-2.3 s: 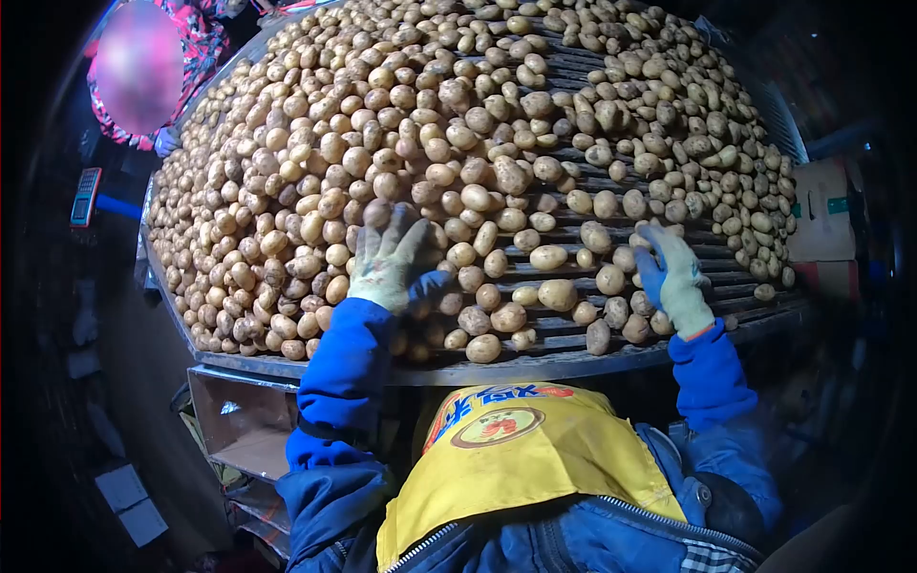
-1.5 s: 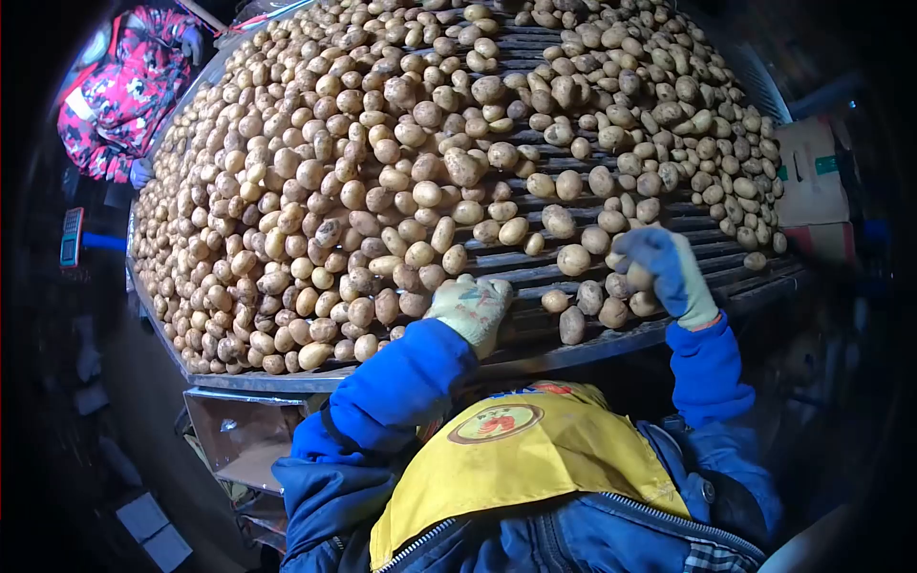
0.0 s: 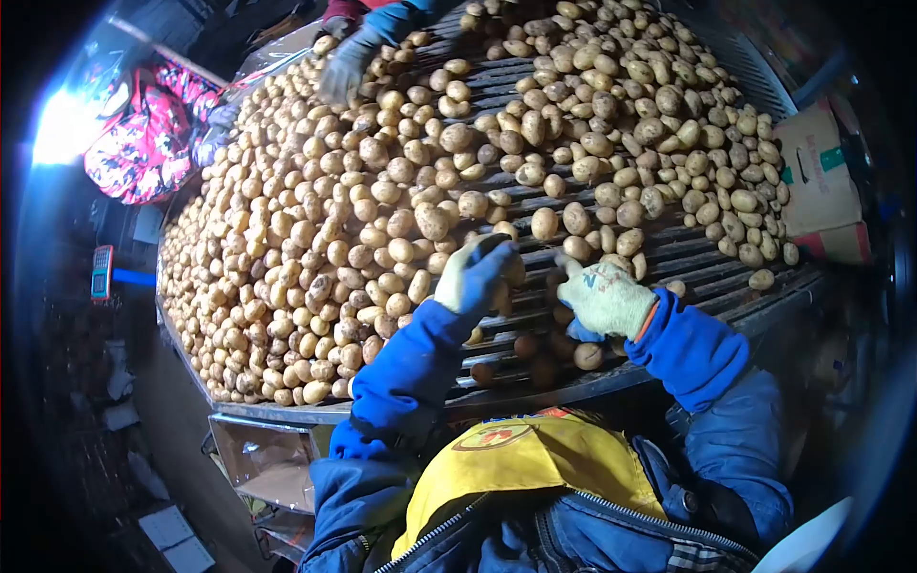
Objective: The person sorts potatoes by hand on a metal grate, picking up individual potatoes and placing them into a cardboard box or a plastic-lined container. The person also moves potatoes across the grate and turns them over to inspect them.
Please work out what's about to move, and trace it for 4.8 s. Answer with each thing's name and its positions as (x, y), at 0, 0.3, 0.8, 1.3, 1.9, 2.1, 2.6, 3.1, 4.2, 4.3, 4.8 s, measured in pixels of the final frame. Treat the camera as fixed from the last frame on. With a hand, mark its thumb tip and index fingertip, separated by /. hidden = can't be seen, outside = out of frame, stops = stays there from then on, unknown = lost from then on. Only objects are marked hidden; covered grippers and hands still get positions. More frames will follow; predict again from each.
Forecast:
handful of potatoes: (504, 281) (438, 303) (297, 421) hidden hidden hidden hidden hidden hidden hidden hidden
yellow potato: hidden (564, 293) (284, 419) (236, 428) hidden hidden hidden hidden hidden hidden hidden
round brown potato: hidden hidden hidden hidden (580, 359) (580, 359) (583, 353) (450, 369) (312, 572) (289, 569) hidden
left hand: (506, 249)/(514, 257) (406, 269)/(448, 262) (270, 412)/(282, 393) (245, 471)/(248, 456) (412, 372)/(423, 346) (423, 335)/(434, 306) (425, 333)/(420, 308) (426, 352)/(460, 344) outside outside/(293, 568) (279, 414)/(266, 397)
right hand: (574, 333)/(569, 306) (568, 316)/(546, 290) (279, 432)/(282, 413) (256, 461)/(239, 444) (602, 304)/(620, 275) (574, 306)/(587, 273) (600, 352)/(617, 325) (460, 387)/(471, 333) (370, 387)/(336, 367) (363, 398)/(330, 374) (411, 376)/(398, 349)

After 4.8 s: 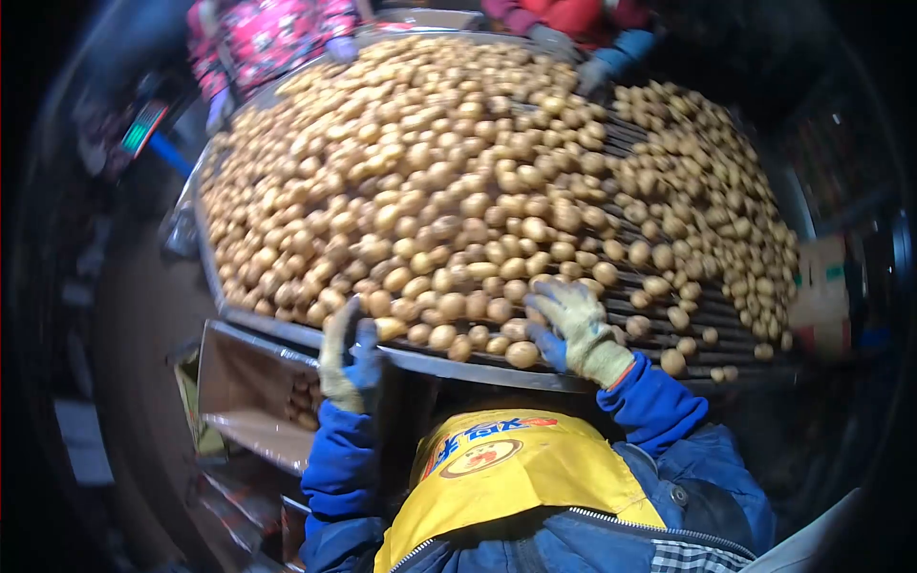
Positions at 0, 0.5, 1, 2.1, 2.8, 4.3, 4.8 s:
handful of potatoes: hidden hidden hidden (561, 275) (559, 291) (554, 252) (301, 417)
handful of potatoes: hidden hidden hidden hidden (635, 259) (581, 235) (319, 394)
left hand: (367, 330)/(354, 306) (589, 264)/(598, 221) (564, 276)/(570, 254) (555, 231)/(573, 242) (568, 256)/(580, 266) (538, 215)/(566, 221) (267, 407)/(289, 390)
right hand: (537, 329)/(535, 300) (699, 279)/(709, 268) (629, 279)/(637, 248) (624, 296)/(624, 280) (632, 253)/(632, 236) (575, 239)/(566, 212) (308, 401)/(301, 370)

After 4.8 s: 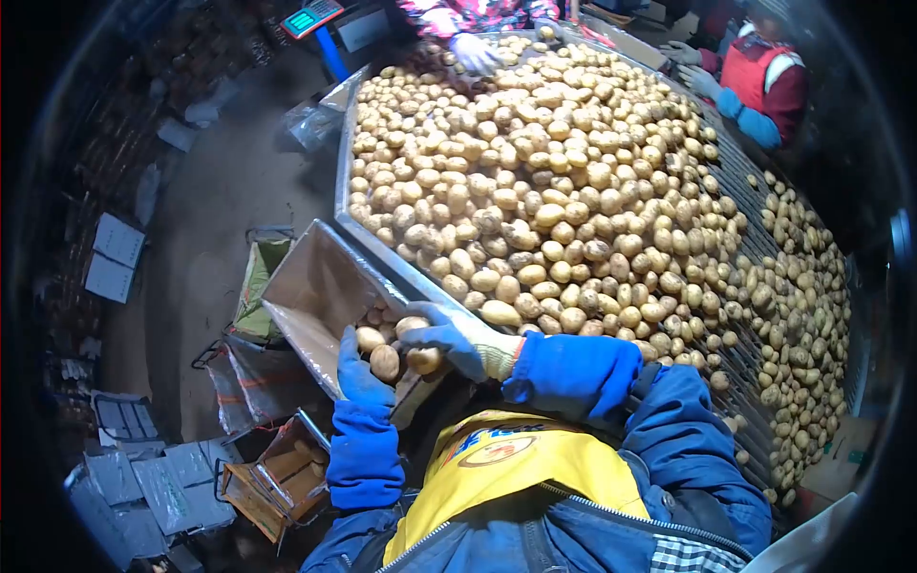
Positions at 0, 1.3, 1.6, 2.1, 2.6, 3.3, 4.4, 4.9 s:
left hand: (350, 329)/(379, 323) (665, 355)/(672, 317) (672, 342)/(678, 322) (680, 330)/(683, 296) (683, 340)/(686, 318) (663, 385)/(675, 347) (685, 333)/(703, 305) (706, 307)/(696, 290)
right hand: (408, 347)/(408, 313) (732, 337)/(739, 319) (689, 260)/(704, 233) (717, 332)/(721, 310) (739, 297)/(751, 279) (660, 416)/(675, 378) (716, 311)/(717, 309) (730, 333)/(730, 320)

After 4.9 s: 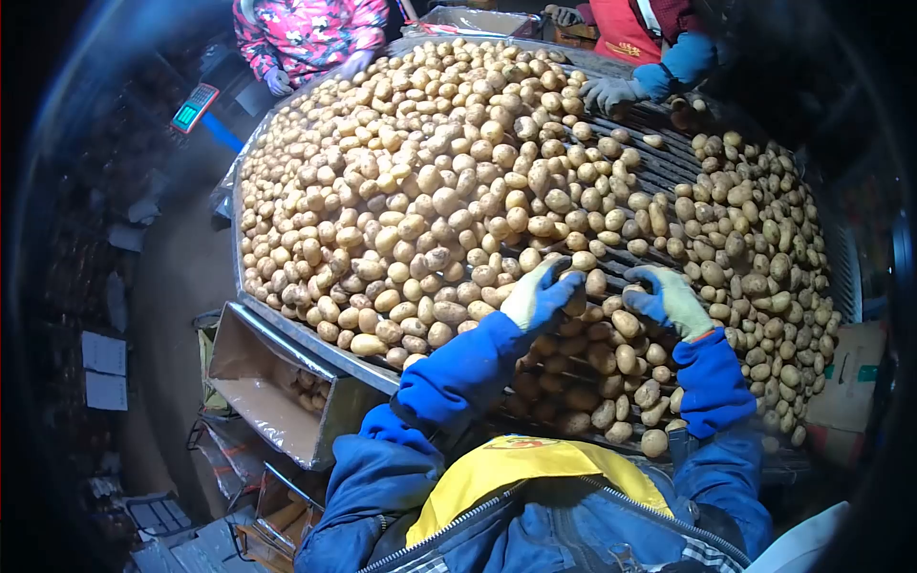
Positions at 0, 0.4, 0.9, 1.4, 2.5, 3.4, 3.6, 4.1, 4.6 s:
handful of potatoes: (573, 292) (532, 321) (409, 345) (379, 322) hidden hidden hidden hidden hidden
yellow potato: hidden hidden (442, 195) (356, 267) hidden hidden hidden hidden hidden
oval yellow potato: hidden hidden hidden hidden hidden (612, 347) (612, 347) (612, 347) (582, 351)
left hand: (576, 279)/(569, 261) (510, 288)/(546, 289) (390, 315)/(417, 294) (339, 269)/(397, 266) (362, 327)/(354, 304) (501, 364)/(514, 332) (538, 422)/(575, 406) (555, 364)/(558, 352) (519, 351)/(519, 339)
right hand: (629, 295)/(630, 279) (563, 278)/(559, 260) (436, 213)/(453, 178) (355, 280)/(364, 241) (575, 322)/(572, 297) (654, 370)/(679, 331) (650, 438)/(684, 389) (644, 326)/(637, 290) (591, 360)/(595, 337)

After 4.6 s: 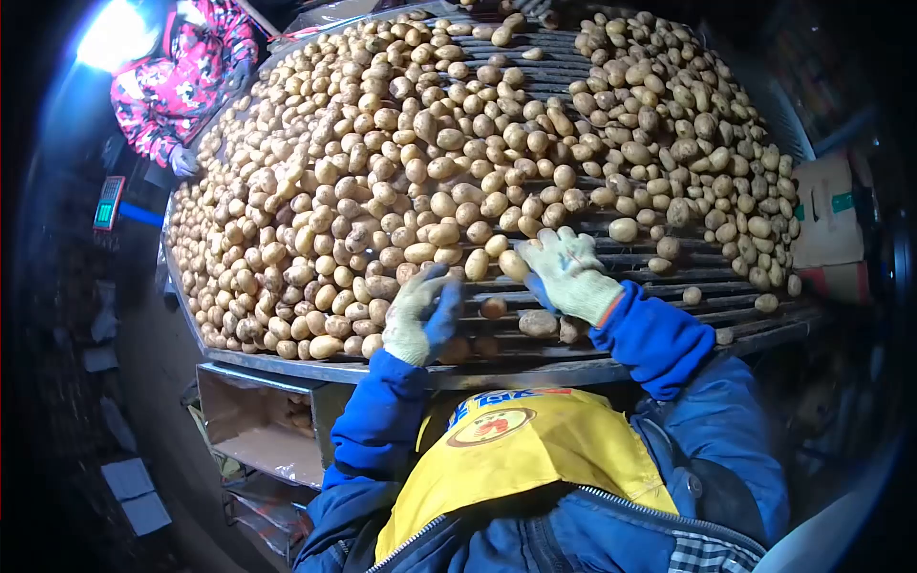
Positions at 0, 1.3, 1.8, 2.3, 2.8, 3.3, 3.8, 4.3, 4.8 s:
oval yellow potato: (513, 265) (418, 333) (436, 355) (445, 326) (335, 363) (278, 423) hidden hidden hidden
spotted brown potato: (539, 324) (530, 322) (457, 318) (455, 294) (343, 327) (262, 415) hidden hidden hidden
round yellow potato: hidden hidden hidden (551, 269) (378, 330) hidden hidden hidden hidden
left hand: (455, 291)/(452, 280) (420, 278)/(442, 287) (435, 301)/(464, 298) (423, 271)/(471, 272) (314, 326)/(350, 296) (249, 427)/(257, 418) (409, 294)/(395, 259) (526, 294)/(526, 268) (444, 272)/(438, 262)
right hand: (538, 276)/(532, 252) (535, 338)/(536, 318) (581, 324)/(600, 293) (539, 282)/(550, 228) (434, 278)/(437, 238) (558, 170)/(572, 150) (475, 311)/(473, 263) (624, 232)/(646, 207) (586, 185)/(591, 150)

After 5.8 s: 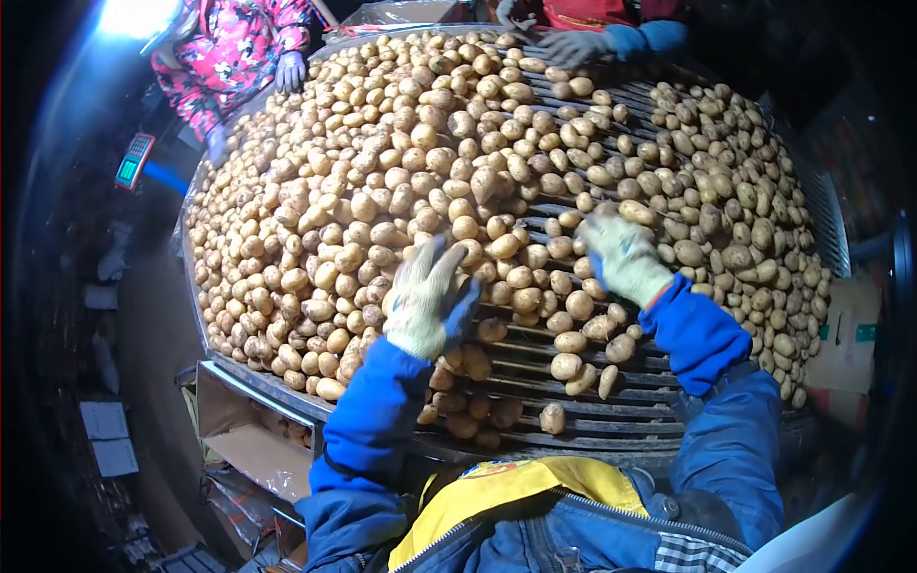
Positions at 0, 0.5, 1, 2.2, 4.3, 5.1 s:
round yellow potato: hidden (533, 313) (485, 350) (498, 371) (306, 548) hidden
brown potato: hidden hidden hidden (520, 323) (296, 550) hidden
left hand: (473, 288)/(459, 251) (535, 319)/(529, 294) (474, 298)/(505, 309) (499, 314)/(530, 301) (294, 552)/(293, 542) (472, 383)/(473, 349)
right hand: (599, 245)/(587, 229) (541, 282)/(540, 258) (582, 262)/(594, 223) (586, 299)/(597, 253) (464, 388)/(450, 360) (564, 374)/(562, 354)

